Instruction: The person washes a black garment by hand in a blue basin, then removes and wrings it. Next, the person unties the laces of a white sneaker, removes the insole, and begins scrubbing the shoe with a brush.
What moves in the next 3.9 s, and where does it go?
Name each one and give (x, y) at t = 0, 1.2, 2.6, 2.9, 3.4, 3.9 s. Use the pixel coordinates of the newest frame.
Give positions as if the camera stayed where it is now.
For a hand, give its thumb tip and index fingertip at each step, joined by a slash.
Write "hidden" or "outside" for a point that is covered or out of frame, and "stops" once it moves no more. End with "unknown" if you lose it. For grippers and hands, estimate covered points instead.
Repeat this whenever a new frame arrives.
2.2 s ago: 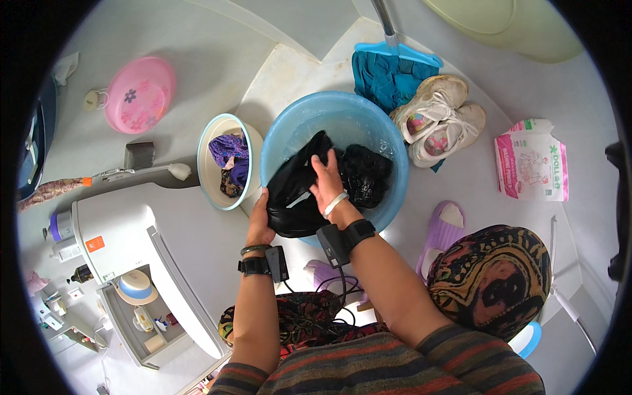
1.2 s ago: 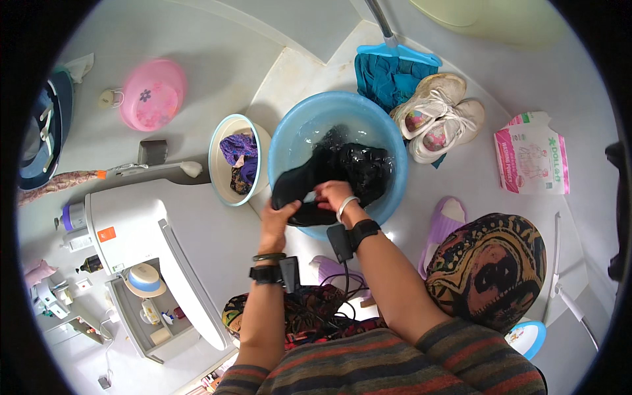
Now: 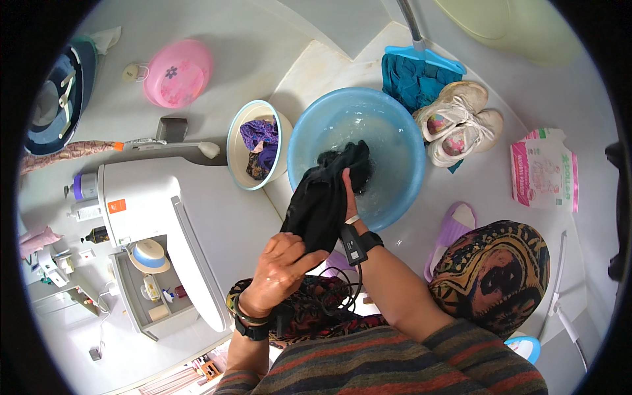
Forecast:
black garment: (322, 200) (316, 183) (275, 159) (278, 164) (280, 172) (295, 168)
left hand: (298, 266)/(317, 250) (304, 240)/(249, 192) (282, 170)/(305, 166) (294, 176)/(318, 176) (306, 183)/(321, 183) (256, 183)/(302, 166)
right hand: (348, 166)/(315, 169) (325, 147)/(307, 153) (252, 190)/(247, 178) (257, 194)/(255, 185) (262, 200)/(259, 190) (295, 113)/(288, 126)

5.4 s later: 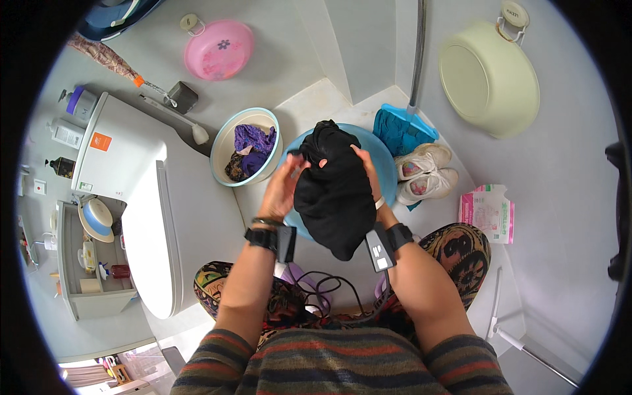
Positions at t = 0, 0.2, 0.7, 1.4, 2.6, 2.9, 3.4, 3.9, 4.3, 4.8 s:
black garment: (334, 193) (327, 201) (311, 189) (313, 190) (304, 201) (303, 197) (310, 205) (324, 212) (313, 211) (313, 217)
left hand: (289, 156)/(304, 154) (295, 174)/(326, 164) (287, 123)/(300, 124) (327, 166)/(319, 148) (265, 182)/(291, 182) (242, 182)/(287, 168) (309, 184)/(306, 181) (298, 184)/(304, 170) (284, 189)/(288, 160) (321, 190)/(314, 188)
right hand: (352, 148)/(329, 149) (353, 158)/(325, 156) (318, 166)/(304, 169) (305, 213)/(328, 192) (308, 209)/(300, 194) (309, 201)/(304, 192) (306, 224)/(334, 191) (312, 206)/(323, 186) (302, 213)/(301, 197) (302, 223)/(323, 203)

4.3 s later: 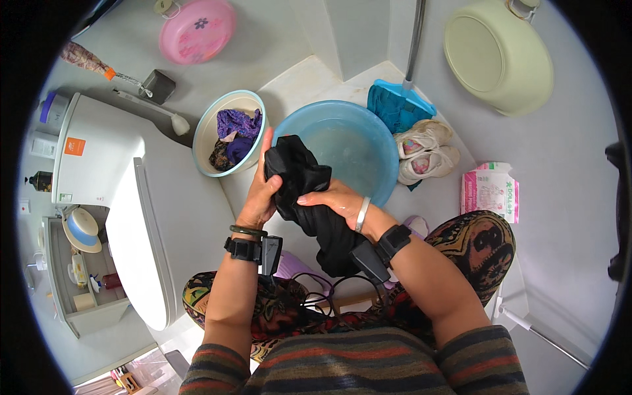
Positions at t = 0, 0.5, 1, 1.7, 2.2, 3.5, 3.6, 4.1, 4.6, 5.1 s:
black garment: (308, 197) (308, 203) (321, 201) (279, 121) (229, 136) stops
white sneaker: (429, 165) (429, 165) (429, 165) hidden hidden (403, 142) (361, 131) (262, 170) (287, 179) (293, 185)
left hand: (278, 176)/(279, 143) (319, 174)/(310, 172) (325, 173)/(316, 161) (152, 146)/(162, 134) (165, 161)/(167, 155) (274, 178)/(276, 165) (276, 177)/(276, 167) (273, 174)/(265, 182) (277, 180)/(270, 178) (282, 185)/(277, 182)
right hand: (300, 202)/(296, 183) (298, 213)/(319, 188) (302, 212)/(317, 185) (206, 132)/(209, 103) (237, 111)/(255, 94) (413, 137)/(417, 130) (385, 146)/(383, 134) (303, 210)/(290, 203) (302, 140)/(304, 136) (294, 159)/(299, 155)

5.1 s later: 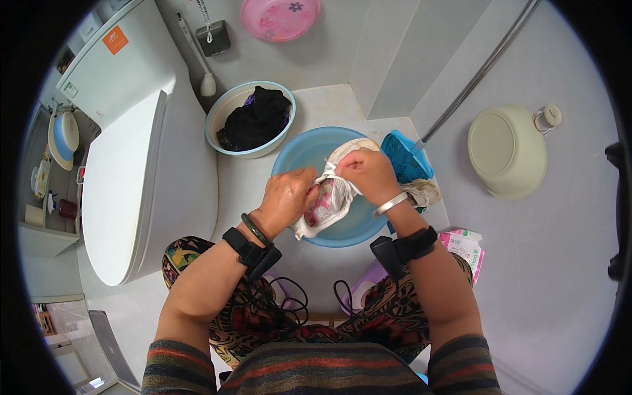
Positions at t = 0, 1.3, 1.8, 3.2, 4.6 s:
white sneaker: (334, 190) (335, 183) (334, 183) (313, 173) (303, 171)
left hand: (313, 186)/(310, 182) (316, 179)/(310, 177) (315, 179)/(311, 177) (292, 169)/(304, 162) (282, 152)/(282, 154)
right hand: (339, 168)/(341, 167) (358, 170)/(351, 158) (343, 174)/(352, 165) (434, 144)/(433, 143) (457, 137)/(469, 127)

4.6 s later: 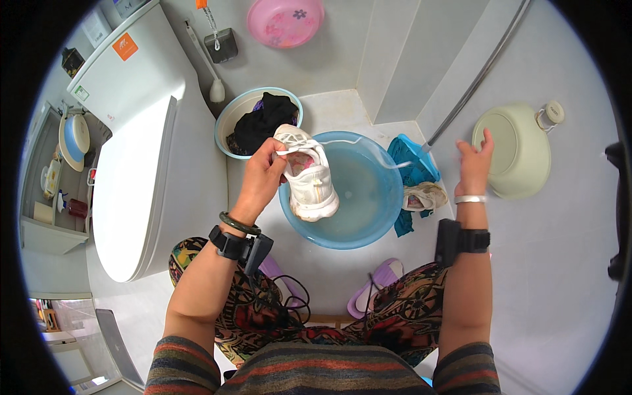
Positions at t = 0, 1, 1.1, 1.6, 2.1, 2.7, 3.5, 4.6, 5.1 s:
white sneaker: (306, 173) (357, 144) (372, 138) (388, 141) (374, 139) (384, 146) (365, 149) stops
left hand: (286, 154)/(285, 156) (284, 146)/(280, 150) (218, 115)/(227, 128) (301, 139)/(302, 127) (281, 126)/(284, 121) (262, 123)/(263, 122) (327, 159)/(328, 152) (305, 137)/(320, 138) (326, 173)/(327, 155)
right hand: (459, 137)/(470, 127) (385, 163)/(357, 150) (401, 156)/(376, 143) (427, 159)/(397, 151) (411, 152)/(384, 149) (416, 155)/(389, 153) (398, 154)/(370, 153) (390, 160)/(373, 144) (396, 156)/(374, 148)

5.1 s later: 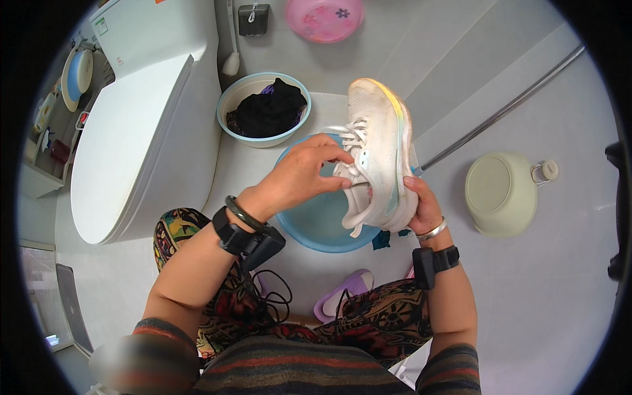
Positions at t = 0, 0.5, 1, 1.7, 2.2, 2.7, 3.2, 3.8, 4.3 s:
white sneaker: (378, 158) (365, 158) (361, 155) (374, 161) (372, 162) (376, 165) (370, 167) stops
left hand: (342, 178)/(346, 160) (332, 124)/(331, 133) (329, 132)/(327, 139) (323, 126)/(329, 118) (339, 171)/(347, 162) (341, 169)/(345, 166) (347, 158)/(352, 147) (339, 153)/(340, 150) (345, 164)/(347, 154)
right hand: (406, 177)/(384, 163) (400, 178)/(377, 158) (388, 180)/(371, 161) (409, 170)/(380, 164) (404, 172)/(379, 167) (408, 178)/(383, 169) (404, 181)/(381, 165) stops

